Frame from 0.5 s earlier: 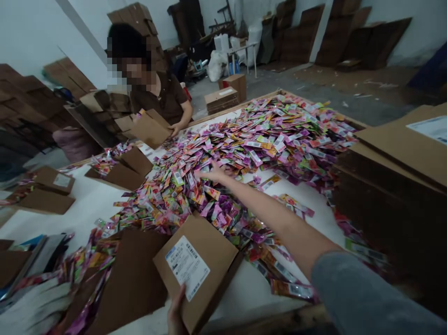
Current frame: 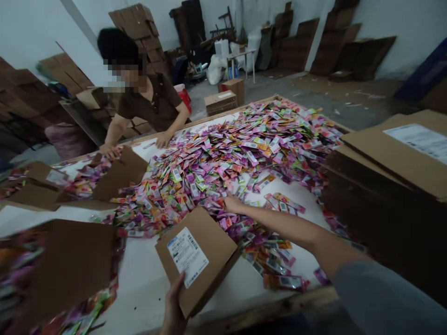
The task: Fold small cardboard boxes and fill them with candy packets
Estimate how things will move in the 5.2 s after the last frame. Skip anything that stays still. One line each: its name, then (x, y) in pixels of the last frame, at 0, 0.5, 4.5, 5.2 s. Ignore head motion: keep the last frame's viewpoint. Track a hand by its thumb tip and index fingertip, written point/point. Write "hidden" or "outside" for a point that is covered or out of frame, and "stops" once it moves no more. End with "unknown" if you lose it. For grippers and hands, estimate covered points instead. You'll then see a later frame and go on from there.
small cardboard box: (198, 259) (198, 260) (129, 308) (115, 288)
left hand: (186, 273)/(189, 270) (183, 274)/(185, 272) (80, 331)/(102, 302) (84, 319)/(84, 312)
right hand: (223, 211)/(218, 200) (229, 207)/(228, 193) (128, 273)/(114, 261) (112, 243)/(109, 224)

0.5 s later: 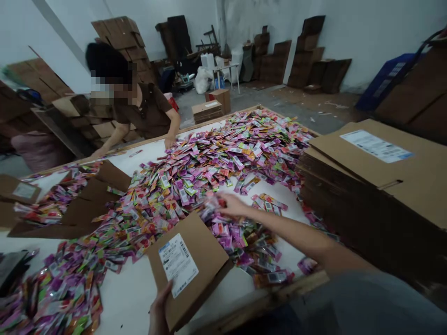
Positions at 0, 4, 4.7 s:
small cardboard box: (189, 267) (114, 327) (98, 306)
left hand: (174, 283)/(176, 282) outside/(82, 325) outside
right hand: (218, 210)/(217, 197) (114, 286)/(98, 275) (96, 255)/(93, 236)

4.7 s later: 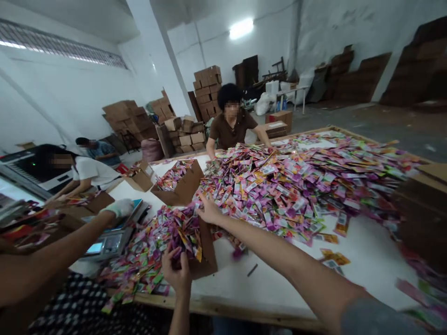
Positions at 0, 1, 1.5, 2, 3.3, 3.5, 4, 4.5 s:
small cardboard box: (192, 246) (185, 238) hidden hidden (191, 238) stops
small cardboard box: (434, 174) (434, 174) (434, 174) outside (305, 253) (296, 257) (310, 251) (306, 258)
left hand: (181, 253)/(179, 250) (186, 215)/(188, 210) unknown
right hand: (198, 212)/(196, 200) (312, 244)/(308, 239) (382, 242)/(369, 239) outside (344, 260)/(335, 236) (354, 287)/(317, 232) (327, 225)/(314, 209) (283, 283)/(289, 265)

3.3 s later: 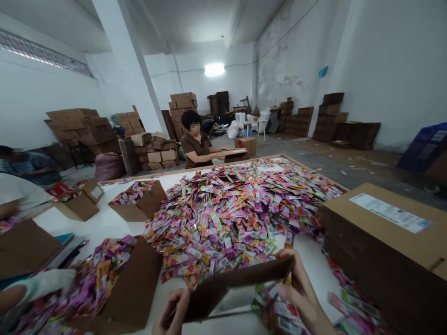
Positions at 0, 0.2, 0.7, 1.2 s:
small cardboard box: (239, 288) (230, 296) (250, 281) (252, 288)
left hand: (192, 286)/(188, 282) (197, 284)/(191, 269) (231, 263)/(228, 280) (242, 236)/(240, 232)
right hand: (274, 288)/(271, 261) (280, 318)/(257, 259) (268, 249)/(261, 232) (234, 324)/(241, 298)

